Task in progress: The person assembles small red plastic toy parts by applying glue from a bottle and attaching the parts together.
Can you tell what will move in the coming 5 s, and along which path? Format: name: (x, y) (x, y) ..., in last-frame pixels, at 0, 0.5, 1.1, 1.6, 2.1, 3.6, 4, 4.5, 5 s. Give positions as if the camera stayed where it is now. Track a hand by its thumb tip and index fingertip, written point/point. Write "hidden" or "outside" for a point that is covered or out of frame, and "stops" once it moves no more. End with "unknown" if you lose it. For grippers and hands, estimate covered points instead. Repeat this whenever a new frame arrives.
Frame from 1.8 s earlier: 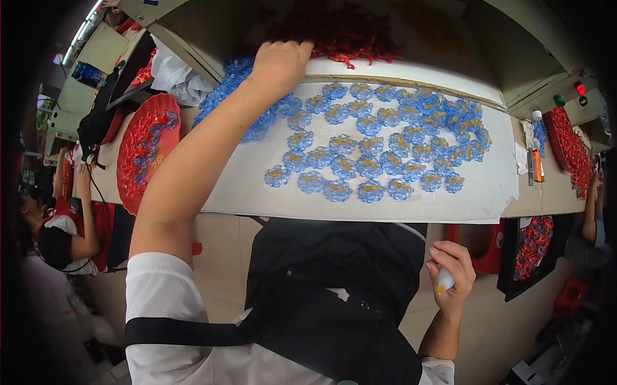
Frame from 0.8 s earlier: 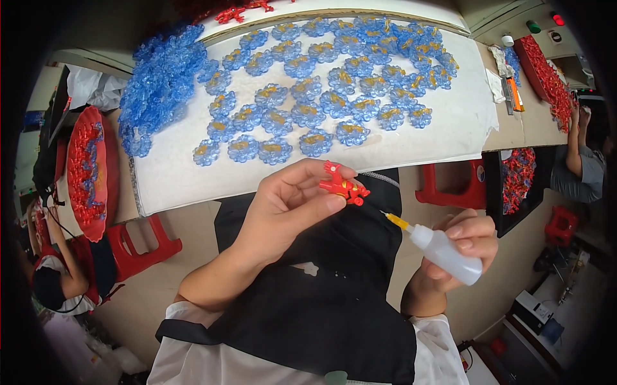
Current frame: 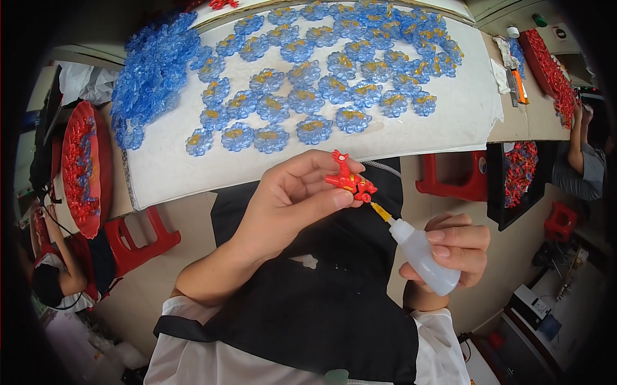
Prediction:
white glue bottle with yellow nozzle: (422, 256) (425, 251) (465, 145) (442, 164) (453, 222) (431, 254) (424, 258) (425, 254) (409, 253)
red plastic toy horse: (351, 180) (352, 179) (330, 174) (327, 174) (355, 194) (364, 210) (366, 211) (370, 207) (355, 201)
blue flower-shaped plastic base: (423, 103) (423, 103) (423, 103) (428, 131) (422, 202) (383, 236) (376, 239) (376, 237) (356, 234)
left hand: (345, 197)/(355, 170) (344, 189)/(354, 167) (315, 173)/(333, 161) (313, 177)/(327, 165) (343, 197)/(360, 184) (360, 220)/(371, 204) (363, 219)/(373, 203) (372, 220)/(380, 204) (357, 223)/(367, 202)
right hand: (388, 278)/(435, 250) (390, 269)/(435, 245) (447, 137)/(457, 118) (434, 153)/(437, 127) (421, 208)/(425, 190) (393, 234)/(395, 220) (391, 240)/(389, 225) (396, 238)/(391, 222) (383, 234)/(376, 219)

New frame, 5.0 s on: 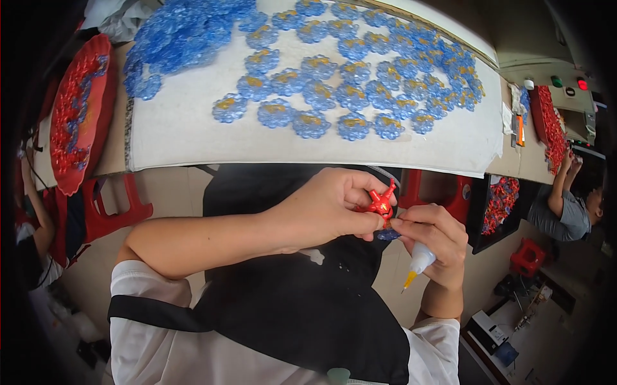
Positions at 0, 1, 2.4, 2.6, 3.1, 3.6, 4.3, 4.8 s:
white glue bottle with yellow nozzle: (421, 258) (446, 226) (444, 214) (458, 217) (457, 257) (449, 254) (455, 253) (450, 251)
red plastic toy horse: (382, 203) (80, 122) hidden hidden hidden hidden hidden hidden
blue flower-shaped plastic base: (388, 233) (93, 123) hidden hidden hidden hidden hidden hidden
red plastic toy horse: hidden hidden (409, 16) (402, 140) (396, 183) (399, 184) (396, 184) (394, 185)
left hand: (382, 224)/(390, 206) (80, 131)/(77, 120) outside (396, 137)/(403, 113) (387, 190)/(397, 167) (389, 193)/(401, 173) (387, 187)/(394, 169) (381, 179)/(391, 168)
right hand: (398, 238)/(399, 223) (422, 206)/(427, 191) (429, 222)/(455, 196) (438, 220)/(465, 192) (428, 267)/(470, 253) (416, 262)/(462, 249) (427, 267)/(467, 249) (415, 257)/(458, 245)

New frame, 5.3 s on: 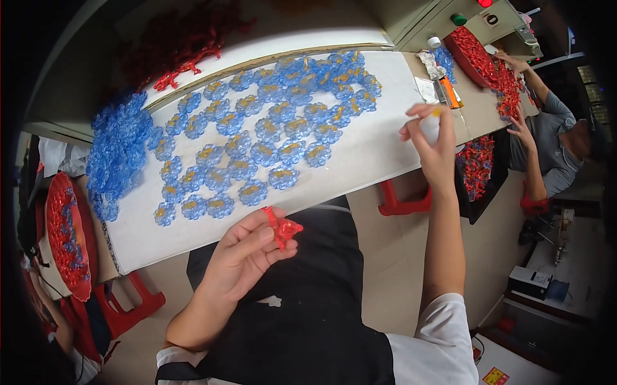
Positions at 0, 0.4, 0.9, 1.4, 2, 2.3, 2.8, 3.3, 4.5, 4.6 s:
white glue bottle with yellow nozzle: (431, 125) (400, 95) (405, 184) (363, 240) (359, 257) (360, 267) (359, 274) (360, 271) (363, 249) (359, 230)
red plastic toy horse: (282, 228) (272, 229) (281, 232) (285, 244) (290, 245) (294, 248) (305, 253) (305, 240) (102, 237) (58, 243)
blue flower-shaped plastic base: (371, 87) (369, 82) (363, 187) (305, 252) (298, 260) (300, 267) (304, 275) (303, 267) (122, 218) (70, 217)
left hand: (265, 230)/(282, 212) (256, 231)/(271, 214) (264, 234)/(279, 216) (271, 248)/(286, 229) (280, 251)/(295, 237) (286, 251)/(301, 240) (299, 253)/(312, 245) (310, 257)/(312, 245) (119, 252)/(106, 232) (70, 247)/(60, 232)
right hand: (409, 128)/(415, 110) (390, 100)/(383, 82) (369, 197)/(373, 174) (324, 254)/(322, 236) (324, 254)/(316, 242) (330, 260)/(315, 251) (335, 269)/(321, 260) (335, 260)/(325, 251) (334, 227)/(324, 210) (342, 215)/(332, 195)

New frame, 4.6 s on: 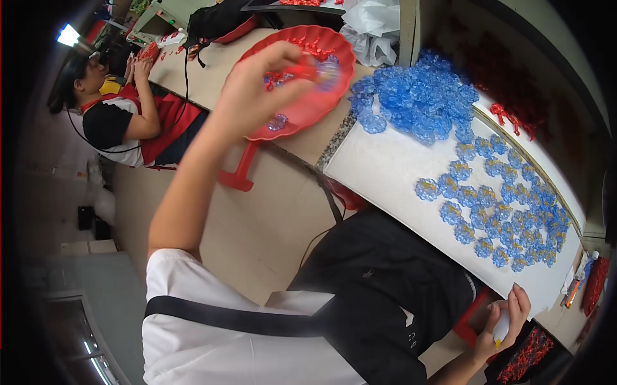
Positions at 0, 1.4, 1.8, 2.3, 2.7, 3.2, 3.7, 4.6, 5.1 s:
white glue bottle with yellow nozzle: (501, 326) (486, 343) (499, 329) (508, 357) (489, 357) (481, 352) (485, 354) (553, 311) (548, 293)
red plastic toy horse: hidden hidden (531, 227) (478, 293) (483, 286) (482, 289) (482, 287) (479, 279) (481, 281)
left hand: (316, 92)/(318, 68) (558, 143)/(566, 130) (531, 236)/(540, 212) (478, 303)/(487, 288) (480, 294)/(488, 279) (475, 296)/(487, 287) (481, 291)/(487, 284) (477, 272)/(484, 276) (479, 272)/(486, 279)
right hand: (501, 310)/(514, 296) (475, 325)/(496, 318) (486, 332)/(512, 318) (498, 369)/(514, 353) (466, 359)/(496, 356) (456, 354)/(488, 350) (462, 355)/(492, 353) (547, 297)/(557, 294) (545, 293)/(556, 276)

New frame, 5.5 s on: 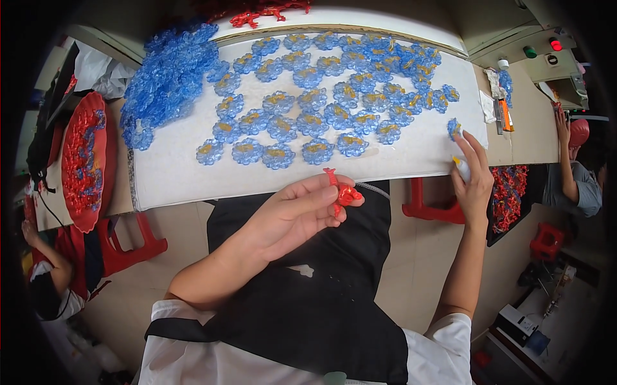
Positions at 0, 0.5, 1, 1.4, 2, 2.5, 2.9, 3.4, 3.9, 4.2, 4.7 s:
white glue bottle with yellow nozzle: (463, 169) (438, 189) (437, 232) (426, 233) (419, 250) (417, 258) (423, 255) (397, 252) (411, 246) (409, 244) (413, 237)
red plastic toy horse: (343, 193) (337, 194) (353, 214) (357, 221) (356, 224) (356, 227) (366, 224) (351, 207) (358, 208) stops
blue flower-shaped plastic base: (454, 129) (432, 158) (394, 233) (377, 235) (371, 243) (369, 250) (378, 248) (366, 235) stops
left hand: (329, 187)/(349, 180) (322, 187)/(345, 185) (348, 212)/(363, 206) (356, 222)/(368, 213) (357, 225)/(367, 222) (360, 231)/(367, 227) (369, 229)/(376, 227) (353, 225)/(364, 208) (361, 228)/(370, 212) stops
right hand: (456, 168)/(456, 139) (432, 175)/(440, 168) (402, 237)/(409, 221) (388, 239)/(393, 224) (382, 244)/(378, 232) (382, 251)/(377, 239) (389, 249)/(381, 238) (378, 236)/(374, 222) stops

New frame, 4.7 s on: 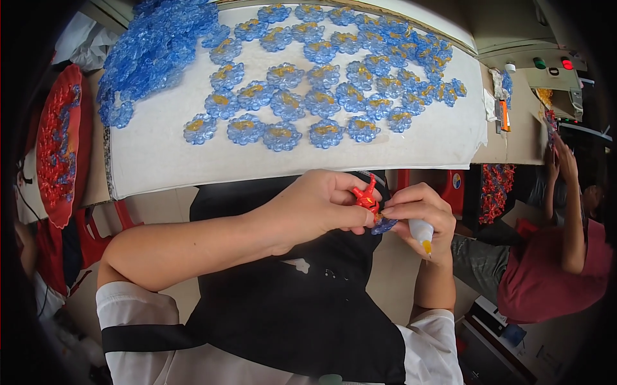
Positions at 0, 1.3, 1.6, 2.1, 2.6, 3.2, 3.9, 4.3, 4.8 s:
white glue bottle with yellow nozzle: (421, 231) (409, 229) (398, 228) (417, 212) (397, 219) (408, 232) (418, 210) (468, 230) (436, 268)
red plastic toy horse: (367, 198) (353, 188) (341, 186) (62, 123) hidden hidden hidden hidden hidden
blue flower-shaped plastic base: (383, 225) (368, 217) (355, 216) (78, 105) hidden hidden hidden hidden hidden
red plastic toy horse: hidden hidden hidden hidden hidden hidden outside (355, 179) (361, 190)
left hand: (373, 219)/(378, 203) (356, 211)/(362, 189) (348, 212)/(356, 187) (78, 125)/(66, 108) (57, 140)/(50, 122) outside outside (359, 183)/(367, 167) (367, 202)/(379, 186)
right hand: (383, 227)/(387, 212) (369, 222)/(374, 203) (367, 219)/(367, 204) (390, 199)/(394, 177) (363, 208)/(371, 187) (387, 221)/(398, 204) (401, 214)/(421, 187) (455, 239)/(472, 216) (400, 289)/(449, 268)

